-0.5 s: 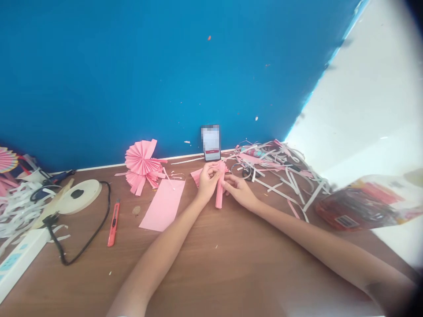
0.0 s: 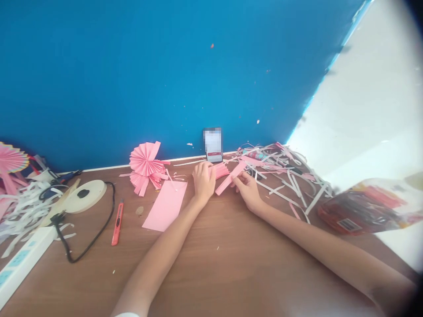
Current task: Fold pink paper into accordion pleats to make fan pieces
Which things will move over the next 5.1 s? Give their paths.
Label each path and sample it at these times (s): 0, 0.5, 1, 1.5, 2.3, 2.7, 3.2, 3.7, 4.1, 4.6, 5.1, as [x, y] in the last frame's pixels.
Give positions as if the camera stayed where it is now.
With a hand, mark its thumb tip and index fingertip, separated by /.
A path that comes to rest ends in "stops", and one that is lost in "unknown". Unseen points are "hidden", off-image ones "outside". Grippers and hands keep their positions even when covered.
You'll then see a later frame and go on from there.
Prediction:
pleated pink paper strip: [231, 178] [230, 183] [231, 183] [231, 185] [234, 183] [240, 181] [233, 183] [232, 184] stops
pleated pink paper strip: [213, 173] [215, 171] [215, 176] [216, 179] [219, 184] [219, 184] [225, 185] stops
left hand: [214, 169]/[215, 168] [218, 170]/[218, 167] [215, 167]/[217, 172] [220, 167]/[220, 172] [224, 171]/[225, 173] [223, 170]/[227, 174] [227, 172]/[230, 165] [227, 174]/[227, 165] [228, 174]/[227, 165] [227, 174]/[224, 163] [226, 173]/[228, 165]
right hand: [232, 177]/[233, 180] [232, 179]/[237, 177] [230, 179]/[231, 177] [229, 179]/[232, 176] [232, 177]/[232, 173] [237, 173]/[236, 172] [231, 178]/[227, 170] [232, 178]/[227, 169] [232, 178]/[225, 171] [230, 177]/[222, 170] [229, 178]/[223, 166]

